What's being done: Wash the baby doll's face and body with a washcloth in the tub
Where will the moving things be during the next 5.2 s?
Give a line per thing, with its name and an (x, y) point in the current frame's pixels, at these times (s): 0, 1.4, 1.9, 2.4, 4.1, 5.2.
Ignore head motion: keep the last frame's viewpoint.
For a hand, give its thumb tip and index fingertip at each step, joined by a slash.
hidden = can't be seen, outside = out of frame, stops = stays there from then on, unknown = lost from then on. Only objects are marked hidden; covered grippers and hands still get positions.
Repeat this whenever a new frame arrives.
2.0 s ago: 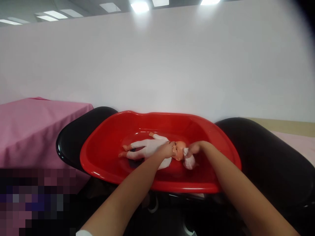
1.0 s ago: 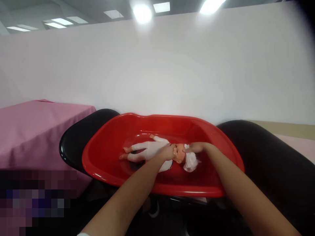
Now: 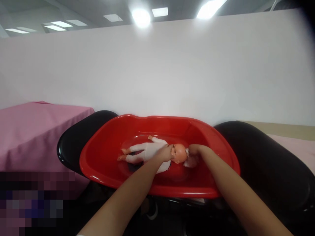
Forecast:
white washcloth: (190, 159) (183, 144) (185, 153) (186, 163) (183, 145) (176, 145)
right hand: (190, 157)/(191, 159) (179, 141)/(184, 152) unknown

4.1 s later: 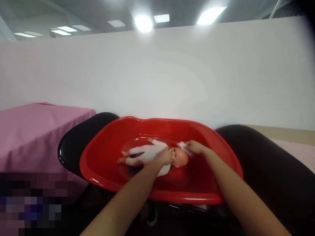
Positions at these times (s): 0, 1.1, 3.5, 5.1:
white washcloth: (184, 147) (177, 148) (188, 166) (185, 167)
right hand: (182, 147)/(185, 152) (177, 148)/(176, 151) (180, 156)/(191, 159) (180, 160)/(186, 164)

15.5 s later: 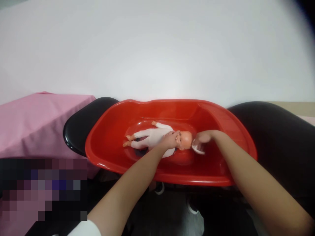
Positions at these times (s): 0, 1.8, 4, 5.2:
white washcloth: hidden (178, 128) (193, 138) (194, 147)

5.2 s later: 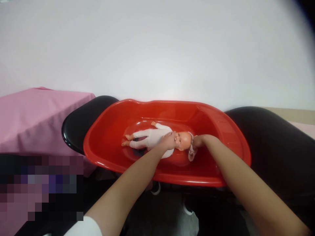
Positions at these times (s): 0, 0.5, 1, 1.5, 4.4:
white washcloth: (192, 149) (195, 142) (186, 155) (181, 144) (184, 155)
left hand: (180, 146)/(176, 137) (180, 146)/(176, 138) (180, 147)/(177, 137) (178, 142)/(177, 136) (179, 136)/(176, 131)
right hand: (194, 153)/(192, 152) (192, 148)/(188, 144) (191, 150)/(192, 151) (181, 133)/(182, 138) (185, 150)/(188, 151)

